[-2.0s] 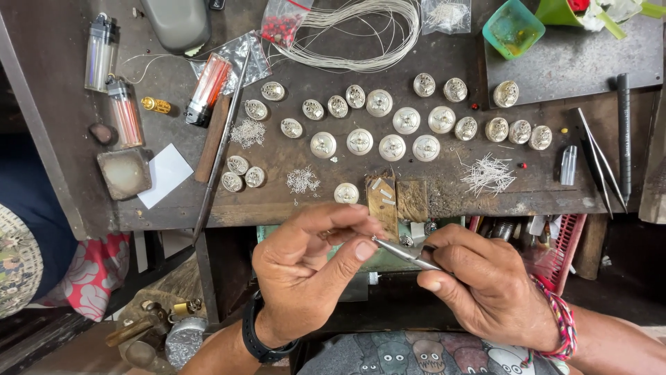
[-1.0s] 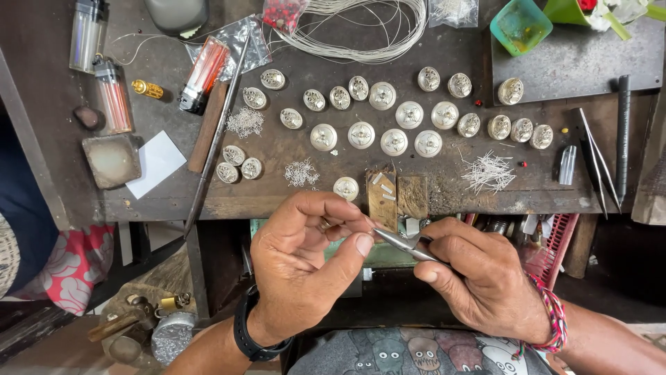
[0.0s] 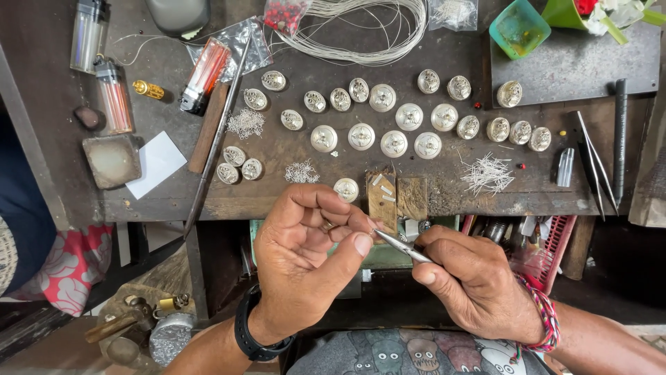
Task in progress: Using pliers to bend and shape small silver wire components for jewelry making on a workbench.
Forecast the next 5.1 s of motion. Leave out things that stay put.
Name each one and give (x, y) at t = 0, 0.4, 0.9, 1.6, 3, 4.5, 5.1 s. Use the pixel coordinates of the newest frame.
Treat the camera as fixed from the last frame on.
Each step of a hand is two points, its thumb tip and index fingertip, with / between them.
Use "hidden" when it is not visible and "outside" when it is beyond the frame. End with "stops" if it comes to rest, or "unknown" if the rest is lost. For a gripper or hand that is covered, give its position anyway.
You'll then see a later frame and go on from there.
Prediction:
steel needle-nose pliers: (418, 255) (423, 255) (481, 249) (612, 225) (536, 247) (470, 341) (498, 368)
left hand: (366, 239)/(344, 212) (329, 218)/(309, 203) (279, 192)/(275, 178) (419, 259)/(408, 251) (434, 265)/(422, 256) (423, 273)/(420, 270) (436, 291)/(434, 268)
right hand: (422, 271)/(428, 275) (428, 278)/(435, 277) (484, 282)/(485, 283) (627, 263)/(622, 269) (540, 273)/(575, 297) (496, 310)/(508, 322) (519, 332)/(513, 329)

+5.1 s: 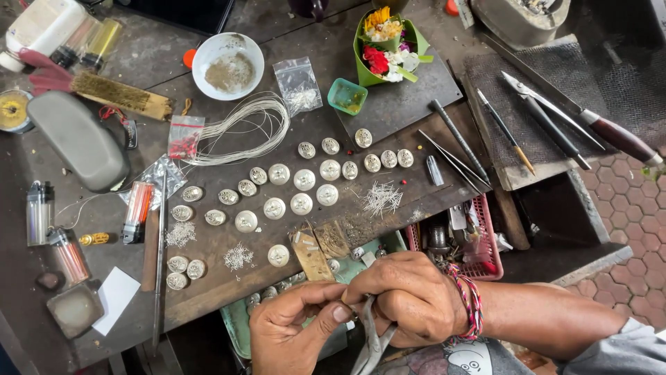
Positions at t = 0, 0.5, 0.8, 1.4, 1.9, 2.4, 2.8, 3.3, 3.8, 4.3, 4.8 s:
steel needle-nose pliers: (373, 346) (337, 253) (304, 308) (302, 313) (311, 316) (313, 309) (316, 308) (313, 308) (319, 297) (314, 313) (322, 302)
tiny silver wire piece: hidden hidden hidden (261, 300) (264, 310) (265, 309) (269, 307) (269, 306) (273, 300) (271, 313) (277, 301)
left hand: (349, 306)/(342, 288) (269, 297)/(272, 291) (245, 303)/(253, 296) (237, 306)/(250, 300) (236, 320)/(245, 316) (237, 320)/(246, 314) (243, 318)/(255, 310) (247, 319)/(249, 314) (244, 319)/(246, 311) (253, 319)/(258, 312) (260, 314)/(268, 298)
right hand: (372, 311)/(385, 311) (347, 281)/(344, 282) (309, 315)/(338, 326) (304, 317)/(332, 331) (302, 331)/(335, 322) (304, 327)/(332, 314) (313, 318)/(346, 335) (305, 325)/(331, 320) (313, 316)/(334, 292) (317, 322)/(350, 337) (315, 319)/(339, 301)

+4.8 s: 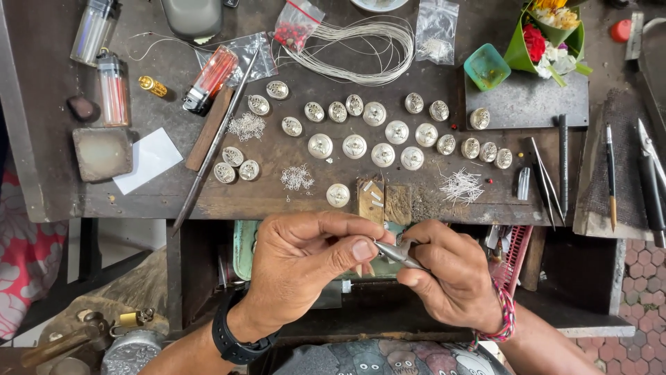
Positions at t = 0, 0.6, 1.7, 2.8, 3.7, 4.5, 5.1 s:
steel needle-nose pliers: (410, 261) (406, 255) (432, 255) (413, 258) (412, 261) (405, 253) (399, 258)
tiny silver wire piece: (374, 241) (372, 237) (388, 244) (378, 235) (375, 239) (369, 228) (363, 227)
left hand: (371, 247)/(381, 234) (372, 244)/(377, 232) (387, 239)/(400, 235) (382, 239)/(386, 227) (374, 229)/(387, 231) (370, 227)/(377, 223) (357, 217)/(369, 219)
right hand: (408, 275)/(419, 267) (395, 268)/(418, 257) (452, 272)/(475, 271) (419, 274)/(428, 276) (416, 276)/(428, 279) (409, 267)/(417, 270) (412, 267)/(410, 292)

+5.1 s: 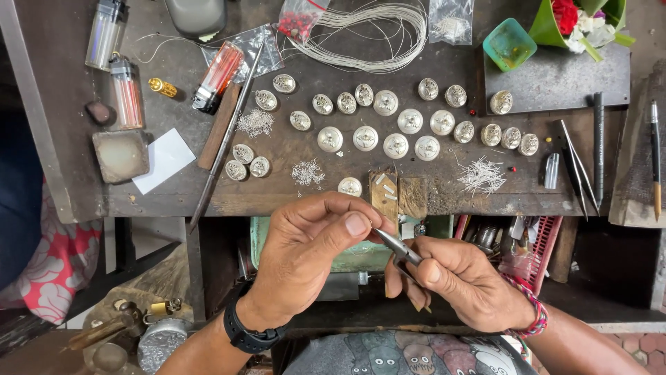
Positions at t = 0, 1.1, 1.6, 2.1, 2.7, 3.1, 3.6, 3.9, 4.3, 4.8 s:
steel needle-nose pliers: (411, 258) (418, 264) (416, 263) (413, 263) (403, 265) (402, 263) (393, 260) (394, 259) stops
left hand: (365, 219)/(378, 221) (368, 225)/(376, 219) (373, 224)/(376, 222) (367, 225)/(373, 225) (364, 226)/(364, 221) (359, 241)/(367, 220) (351, 218)/(364, 230) (354, 219)/(365, 230) (354, 221)/(366, 230) (356, 218)/(367, 220)
right hand: (425, 269)/(424, 293) (436, 263)/(453, 295) (435, 265)/(451, 293) (431, 268)/(446, 291) (411, 279)/(411, 300) (412, 276)/(413, 298) (405, 272)/(412, 294) (407, 270)/(415, 295) (408, 268)/(412, 293) (409, 264)/(418, 292)

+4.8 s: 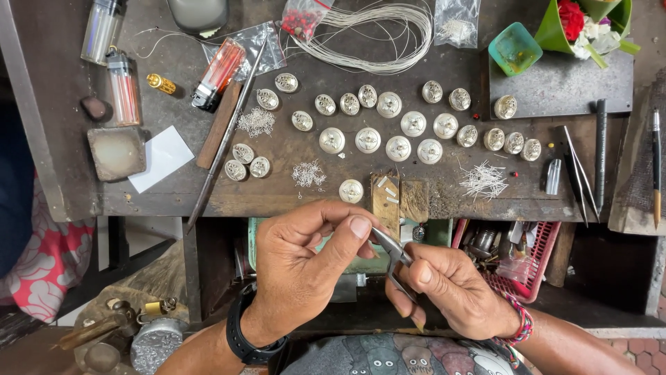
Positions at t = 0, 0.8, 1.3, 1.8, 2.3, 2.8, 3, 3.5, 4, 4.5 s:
steel needle-nose pliers: (402, 259) (407, 252) (410, 253) (409, 248) (409, 246) (423, 253) (426, 255) (423, 257) (419, 259) (414, 248)
tiny silver wire piece: (371, 228) (371, 222) (371, 225) (370, 222) (371, 223) (384, 228) (386, 231) (384, 234) (383, 234) (376, 229)
left hand: (363, 222)/(374, 223) (361, 219)/(370, 223) (364, 222)/(377, 225) (363, 221)/(366, 225) (365, 223)/(370, 220) (388, 235)/(391, 208) (389, 235)/(393, 219) (390, 237)/(389, 223) (386, 237)/(387, 221) (370, 229)/(361, 212)
right hand: (415, 269)/(422, 296) (408, 266)/(413, 264) (414, 270)/(421, 275) (417, 265)/(421, 266) (414, 265)/(419, 259) (433, 269)/(438, 279) (438, 272)/(442, 279) (433, 274)/(445, 280) (425, 275)/(435, 276) (417, 268)/(424, 255)

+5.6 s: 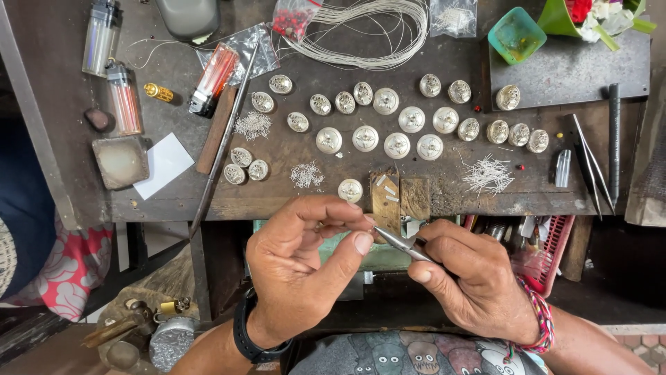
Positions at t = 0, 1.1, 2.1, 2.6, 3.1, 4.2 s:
steel needle-nose pliers: (416, 253) (429, 255) (608, 228) (624, 180) (567, 207) (473, 243)
left hand: (366, 236)/(353, 215) (327, 220)/(312, 202) (341, 216)/(332, 212) (473, 311)/(458, 301) (465, 272)/(453, 259) (399, 240)/(395, 193)
right hand: (417, 268)/(427, 267) (429, 275)/(433, 279) (614, 261)/(552, 246) (619, 220)/(605, 217) (567, 233)/(610, 256) (503, 251)/(501, 286)

